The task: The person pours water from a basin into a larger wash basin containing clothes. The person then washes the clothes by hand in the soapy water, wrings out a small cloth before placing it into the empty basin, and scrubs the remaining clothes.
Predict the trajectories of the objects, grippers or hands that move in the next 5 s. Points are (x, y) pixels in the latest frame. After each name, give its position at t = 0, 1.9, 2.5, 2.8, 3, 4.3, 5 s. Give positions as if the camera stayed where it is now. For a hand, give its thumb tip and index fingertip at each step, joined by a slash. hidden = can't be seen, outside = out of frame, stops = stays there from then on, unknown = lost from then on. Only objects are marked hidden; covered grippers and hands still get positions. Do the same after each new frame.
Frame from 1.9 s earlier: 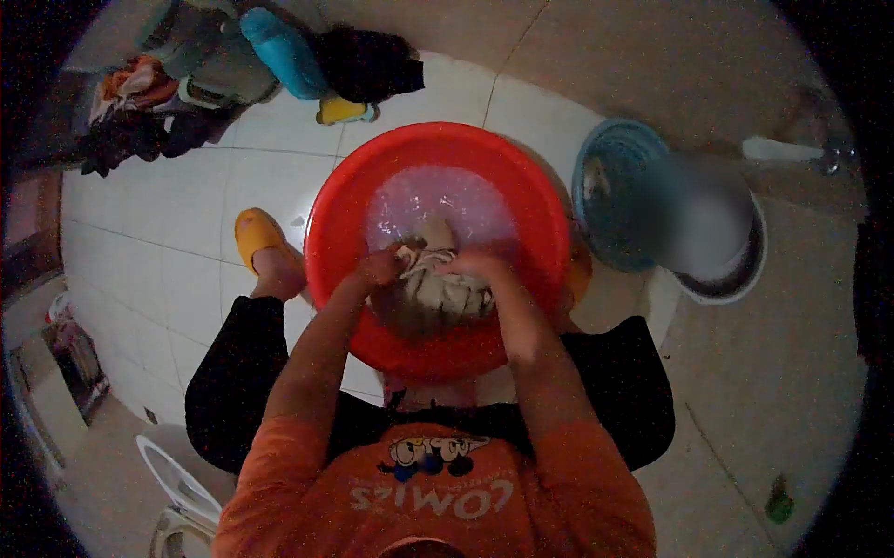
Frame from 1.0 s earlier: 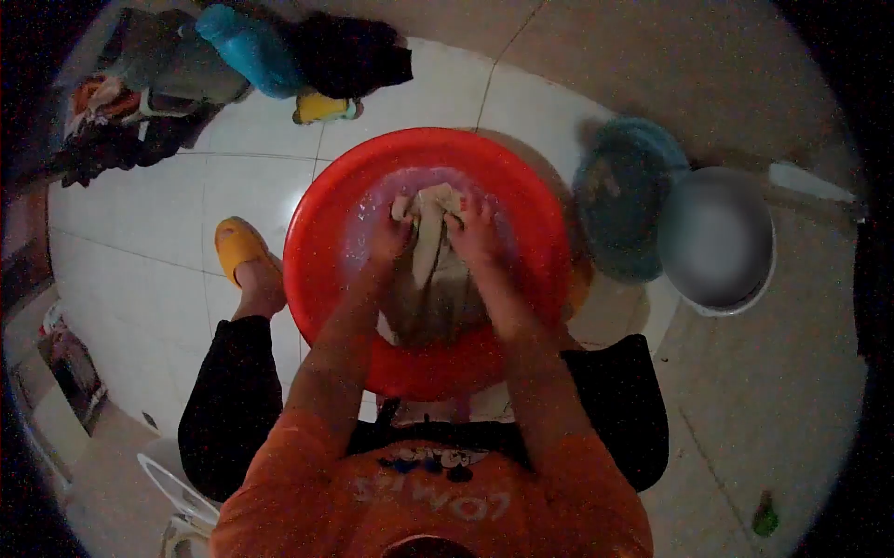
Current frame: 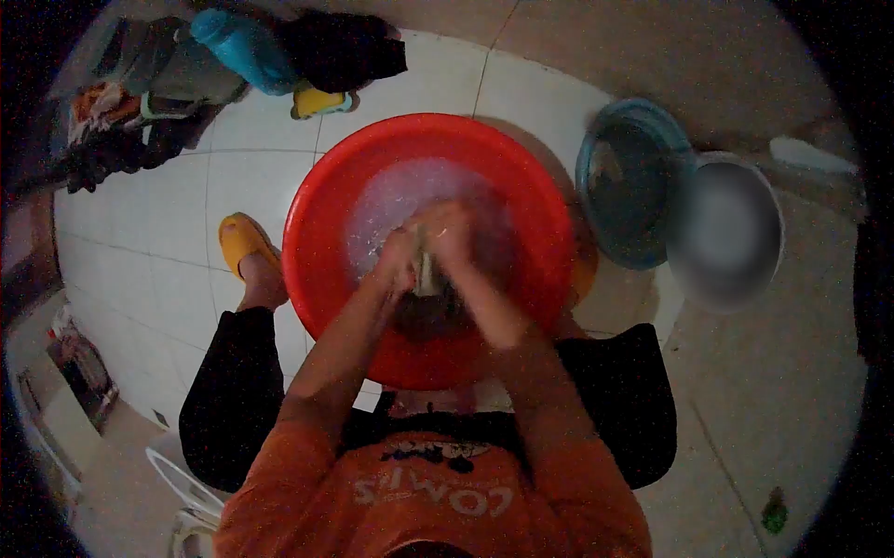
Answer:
beige garment: (427, 272) (427, 269) (433, 253) (436, 258) (436, 279) (389, 360) (407, 386)
left hand: (401, 216)/(427, 224) (403, 194)/(420, 191) (399, 209)/(421, 207) (417, 231)/(415, 199) (420, 218)/(414, 202) (354, 339)/(358, 289) (328, 279)/(340, 272)
right hand: (426, 209)/(428, 210) (420, 225)/(420, 207) (446, 186)/(445, 191) (460, 214)/(465, 197) (448, 205)/(452, 193) (379, 460)/(382, 420) (419, 543)/(452, 516)

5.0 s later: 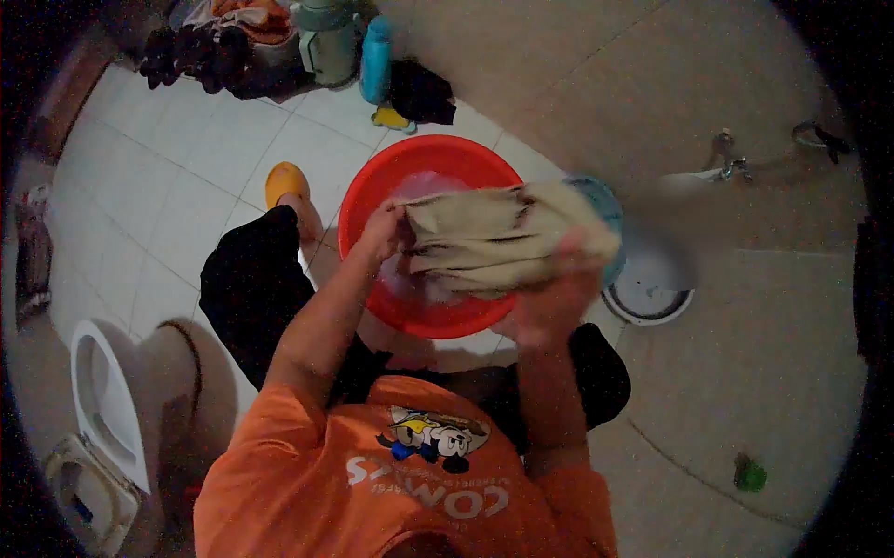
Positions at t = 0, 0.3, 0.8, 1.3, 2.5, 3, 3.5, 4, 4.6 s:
beige garment: (489, 240) (427, 239) (477, 230) (458, 227) (454, 235) (443, 230) (433, 257) (443, 222) (449, 233)
left hand: (404, 204)/(412, 204) (413, 191)/(419, 196) (541, 182)/(539, 219) (417, 177)/(426, 179) (415, 224)/(427, 196) (449, 240)/(449, 217) (442, 228)/(443, 223) (449, 189)/(453, 204) (439, 209)/(421, 210)
right hand: (561, 241)/(575, 223) (436, 290)/(443, 278) (488, 241)/(506, 205) (517, 229)/(527, 212) (493, 244)/(507, 232) (455, 248)/(467, 225) (462, 247)/(475, 230) (437, 241)/(437, 227) (495, 231)/(505, 224)

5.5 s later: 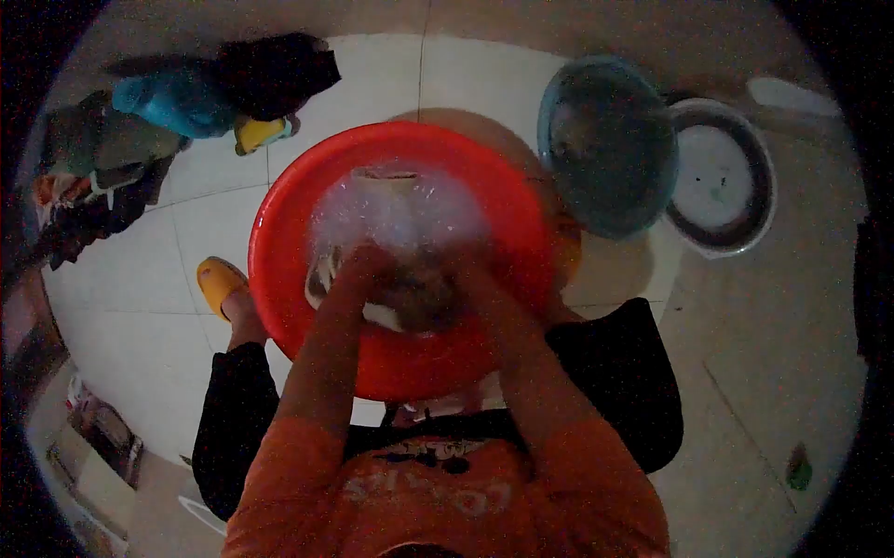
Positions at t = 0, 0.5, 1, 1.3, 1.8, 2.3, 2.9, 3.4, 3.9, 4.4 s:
beige garment: (395, 272) (388, 270) (392, 341) (399, 331) (400, 305) (397, 316) stops
left hand: (390, 267)/(392, 256) (357, 281)/(365, 264) (369, 386)/(374, 357) (332, 355)/(324, 335) (401, 351)/(396, 334) (395, 368)/(398, 353) (429, 401)/(428, 374) (412, 381)/(410, 363) (412, 386)/(408, 362) (403, 374)/(398, 357)
right hand: (434, 254)/(441, 227) (397, 305)/(387, 292) (421, 301)/(429, 291) (470, 301)/(485, 288) (458, 322)/(462, 298) (433, 365)/(442, 342) (433, 385)/(443, 369) (431, 407)/(439, 375) (430, 400)/(437, 371) (456, 300)/(461, 274)

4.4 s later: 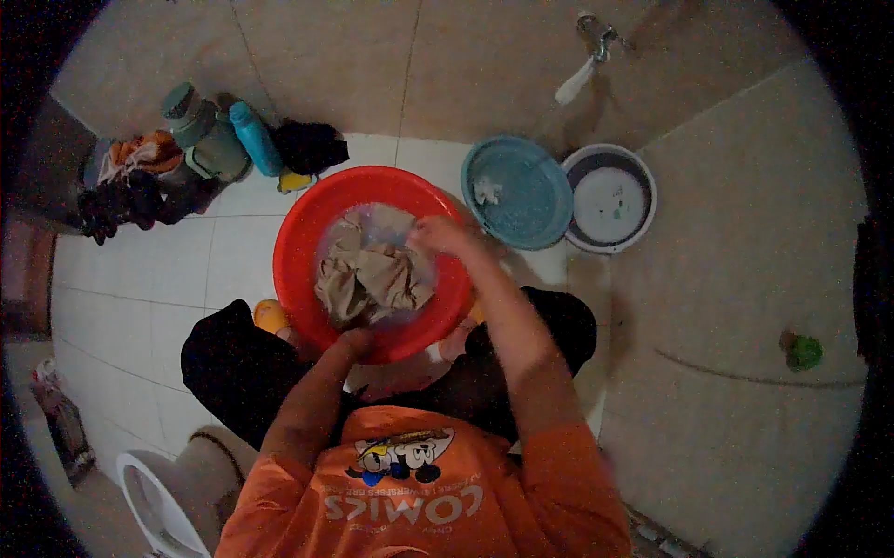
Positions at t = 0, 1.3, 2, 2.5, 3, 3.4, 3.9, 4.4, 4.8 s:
beige garment: (373, 272) (373, 272) (373, 275) (373, 275) (374, 273) (372, 272) (379, 259) (382, 250) (365, 283)
metal faucet handle: (609, 36) (630, 48) (627, 46) (623, 47) (618, 47) (602, 62) stops
left hand: (375, 352)/(372, 344) (372, 334)/(376, 321) (347, 305)/(322, 291) (364, 312)/(339, 291) (359, 302)/(332, 288) (360, 302)/(341, 287) (374, 236)/(377, 224) (342, 230)/(336, 215) (334, 257)/(362, 245)
right hand: (413, 238)/(416, 233) (635, 52)/(646, 52) (645, 48)/(645, 47) (643, 47)/(638, 46) (636, 46)/(631, 45) (579, 58)/(583, 59) (403, 270)/(396, 245) (438, 226)/(437, 218) (347, 329)/(344, 288)

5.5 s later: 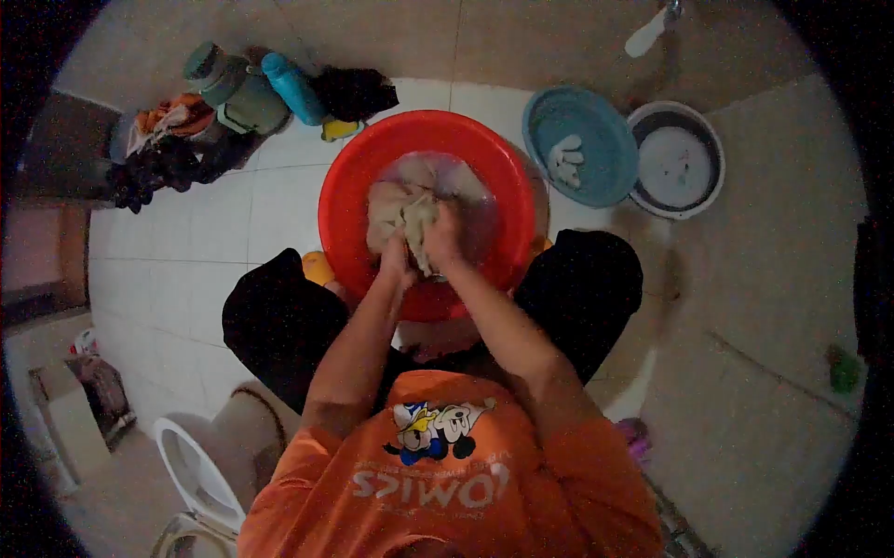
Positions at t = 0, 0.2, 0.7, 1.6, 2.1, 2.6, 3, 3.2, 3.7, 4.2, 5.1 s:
left hand: (403, 220)/(418, 218) (416, 215)/(415, 209) (403, 216)/(402, 206) (379, 217)/(403, 206) (386, 220)/(403, 212) (406, 224)/(419, 218) (438, 227)/(419, 205) (435, 241)/(419, 218) (397, 210)/(412, 196) (370, 206)/(396, 208) (403, 220)/(414, 213)
right hand: (419, 219)/(425, 209) (477, 195)/(473, 193) (441, 214)/(451, 180) (393, 285)/(378, 260) (387, 252)/(396, 240) (392, 249)/(400, 240) (473, 179)/(460, 177) (466, 175)/(446, 175) (449, 237)/(456, 217) (441, 210)/(439, 206) (410, 219)/(420, 214)

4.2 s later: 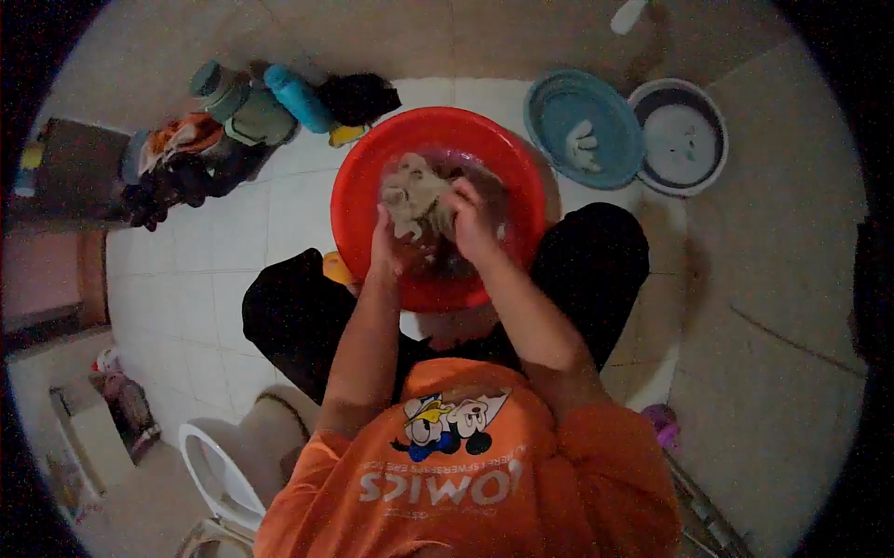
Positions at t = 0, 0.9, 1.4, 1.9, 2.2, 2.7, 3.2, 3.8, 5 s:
beige garment: (423, 199) (434, 212) (446, 210) (434, 200) (410, 208) (407, 191) (420, 222) (426, 218) (427, 202)
left hand: (377, 201)/(404, 203) (412, 216)/(423, 208) (431, 203)/(440, 198) (450, 238)/(406, 220) (401, 205)/(408, 200) (374, 178)/(387, 165) (388, 200)/(415, 186) (384, 215)/(404, 204) (401, 196)/(411, 189)
right hand: (445, 199)/(443, 196) (416, 211)/(426, 205) (471, 178)/(467, 178) (468, 159)/(461, 160) (439, 176)/(442, 164) (452, 209)/(446, 184) (405, 260)/(383, 237) (399, 248)/(401, 220) (418, 230)/(426, 202)

